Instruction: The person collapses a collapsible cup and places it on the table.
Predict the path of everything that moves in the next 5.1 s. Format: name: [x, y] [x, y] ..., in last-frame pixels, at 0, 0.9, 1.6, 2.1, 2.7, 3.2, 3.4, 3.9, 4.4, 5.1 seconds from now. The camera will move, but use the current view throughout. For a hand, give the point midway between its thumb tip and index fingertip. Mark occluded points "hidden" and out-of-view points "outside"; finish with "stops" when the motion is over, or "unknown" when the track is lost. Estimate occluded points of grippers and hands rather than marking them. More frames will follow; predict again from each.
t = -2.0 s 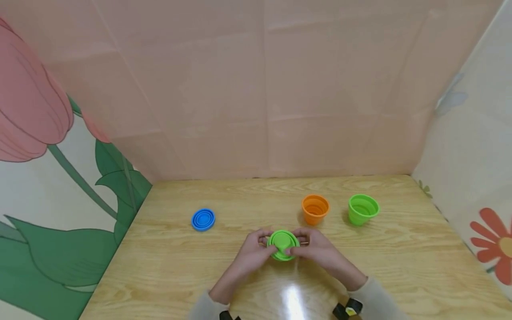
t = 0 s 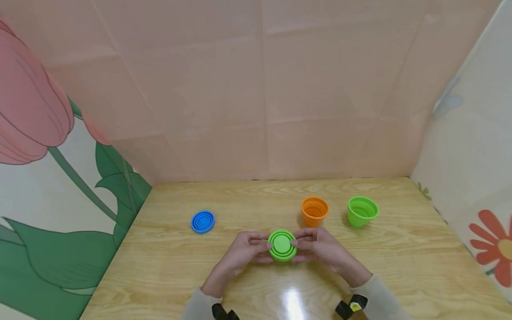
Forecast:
green collapsible cup: [282, 245] [280, 242] [283, 240] [281, 239] [279, 238] [279, 237] [279, 238] [280, 240] [280, 242] [268, 234]
left hand: [282, 242] [280, 239] [283, 239] [282, 238] [282, 239] [279, 236] [278, 235] [279, 236] [280, 240] [267, 231]
right hand: [300, 242] [296, 241] [297, 239] [299, 237] [298, 241] [302, 236] [302, 234] [302, 234] [301, 239] [288, 233]

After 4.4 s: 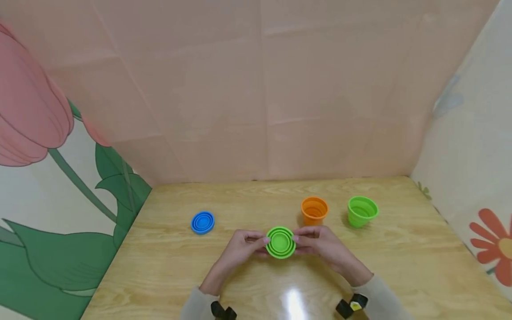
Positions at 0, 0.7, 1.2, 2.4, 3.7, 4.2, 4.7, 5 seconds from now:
green collapsible cup: [280, 243] [268, 235] [263, 227] [250, 221] stops
left hand: [280, 241] [267, 232] [263, 225] [249, 218] [262, 201] [294, 204] [309, 208] [316, 209]
right hand: [301, 239] [288, 233] [284, 226] [272, 220] [285, 203] [320, 201] [338, 213] [332, 216]

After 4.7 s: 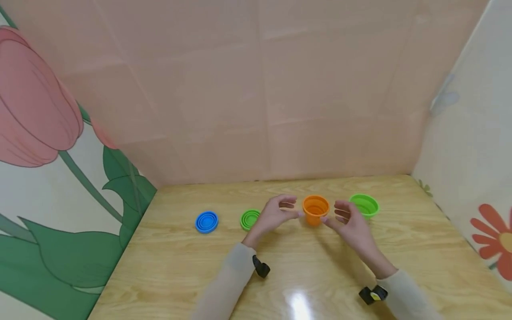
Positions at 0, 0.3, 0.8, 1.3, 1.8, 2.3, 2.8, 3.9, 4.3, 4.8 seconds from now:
orange collapsible cup: [315, 210] [316, 210] [316, 209] [310, 212] [299, 220] [283, 234] [278, 241] [281, 250] [280, 250] [278, 246]
left hand: [310, 206] [317, 207] [320, 207] [315, 210] [302, 217] [287, 232] [282, 239] [283, 241] [284, 240] [281, 237]
right hand: [338, 211] [333, 214] [332, 212] [327, 213] [314, 220] [301, 235] [293, 241] [298, 244] [301, 239] [299, 235]

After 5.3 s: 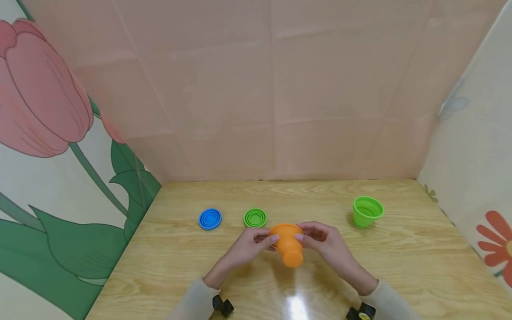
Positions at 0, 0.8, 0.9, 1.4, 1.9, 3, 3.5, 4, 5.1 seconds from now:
orange collapsible cup: [288, 244] [288, 232] [287, 228] [286, 231] [288, 241] [292, 243] [296, 239] [286, 237] [290, 237]
left hand: [289, 238] [290, 223] [289, 220] [287, 223] [289, 232] [294, 238] [293, 239] [285, 234] [290, 234]
right hand: [305, 233] [307, 225] [307, 222] [305, 227] [305, 238] [308, 237] [311, 234] [306, 237] [304, 240]

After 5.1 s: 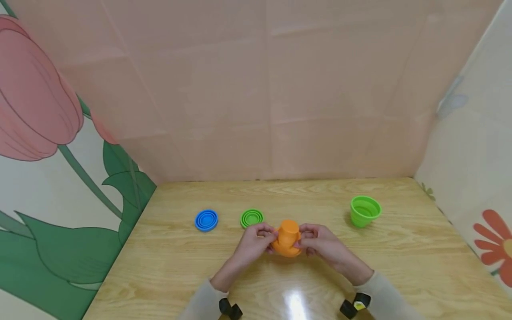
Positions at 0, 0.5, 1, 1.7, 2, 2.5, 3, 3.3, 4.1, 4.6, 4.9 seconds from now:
orange collapsible cup: [288, 238] [290, 238] [286, 238] [287, 238] [291, 240] [290, 240] [286, 237] [286, 237] [287, 243] [287, 246] [288, 249]
left hand: [288, 235] [291, 237] [289, 237] [291, 240] [292, 245] [292, 241] [289, 237] [289, 237] [289, 237] [291, 238] [294, 242]

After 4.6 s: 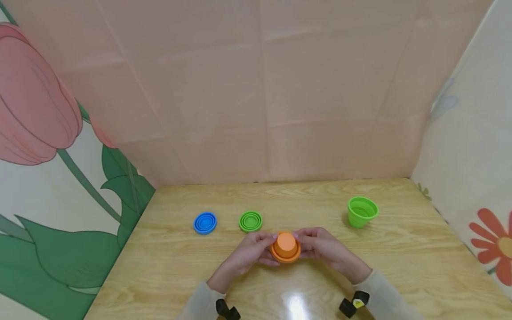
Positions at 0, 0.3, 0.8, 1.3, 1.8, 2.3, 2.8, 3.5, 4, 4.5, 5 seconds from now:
orange collapsible cup: [286, 247] [287, 250] [287, 255] [284, 259] [289, 252] [288, 252] [285, 252] [286, 251] [290, 249] [285, 248] [286, 248]
left hand: [290, 239] [292, 243] [293, 251] [289, 253] [293, 246] [293, 248] [289, 245] [290, 246] [297, 248] stops
right hand: [301, 238] [300, 241] [301, 247] [301, 251] [306, 244] [305, 243] [302, 244] [303, 248] [305, 244] [301, 245] [299, 245]

